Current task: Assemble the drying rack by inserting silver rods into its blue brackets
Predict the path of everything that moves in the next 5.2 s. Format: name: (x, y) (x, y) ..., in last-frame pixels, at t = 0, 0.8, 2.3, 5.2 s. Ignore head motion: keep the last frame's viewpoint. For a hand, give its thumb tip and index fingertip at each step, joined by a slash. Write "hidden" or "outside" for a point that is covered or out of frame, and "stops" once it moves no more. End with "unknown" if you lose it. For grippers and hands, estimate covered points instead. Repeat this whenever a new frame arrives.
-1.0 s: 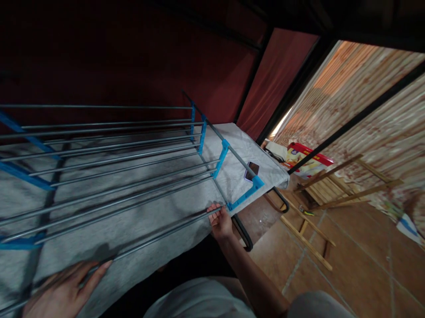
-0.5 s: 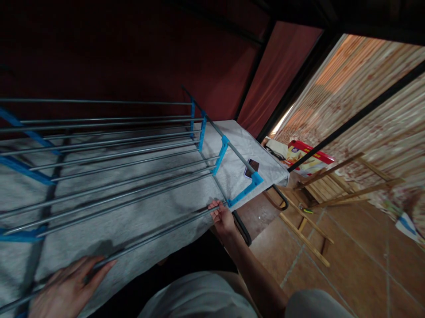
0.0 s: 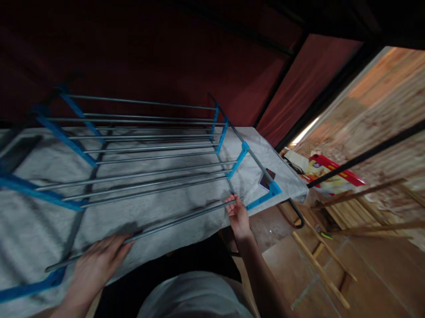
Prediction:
silver metal rod: (156, 230) (185, 213) (178, 216) (161, 218)
left hand: (128, 244)/(130, 239) (142, 238)/(139, 239) (151, 231)/(159, 216) (138, 231)/(134, 229)
right hand: (236, 198)/(237, 198) (227, 189)/(229, 190) (192, 215)/(188, 211) (236, 191)/(237, 191)

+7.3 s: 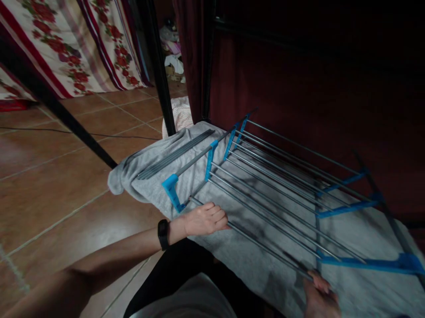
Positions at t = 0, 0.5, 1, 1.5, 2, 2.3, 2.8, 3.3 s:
silver metal rod: (256, 241) (253, 238) (258, 235) (254, 229) (249, 223) (249, 217) (305, 140) (255, 213)
left hand: (229, 228)/(221, 221) (226, 224)/(220, 218) (225, 213)/(228, 215) (221, 207)/(222, 210) (219, 204)/(227, 198) (236, 218)/(239, 206) (300, 208)/(302, 201) (267, 220)/(271, 219)

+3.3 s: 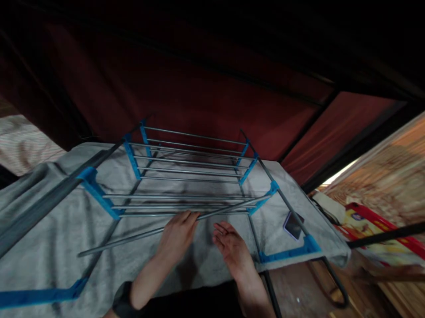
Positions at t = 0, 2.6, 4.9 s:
silver metal rod: (183, 223) (182, 222) (204, 231)
left hand: (195, 221)/(201, 216) (143, 237)/(152, 228) (167, 239)/(161, 238)
right hand: (222, 237)/(223, 225) (265, 211)/(267, 208) (260, 221)/(263, 224)

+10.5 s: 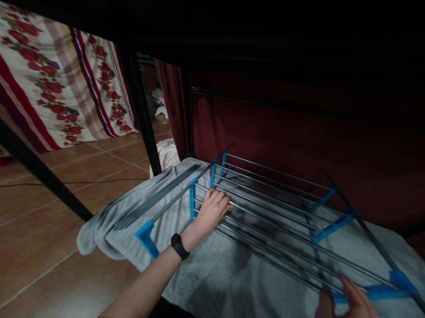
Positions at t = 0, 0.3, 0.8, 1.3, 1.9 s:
left hand: (231, 206)/(231, 202) (230, 209)/(232, 201) (195, 188)/(191, 181) (196, 189)/(198, 183) (197, 188)/(199, 188)

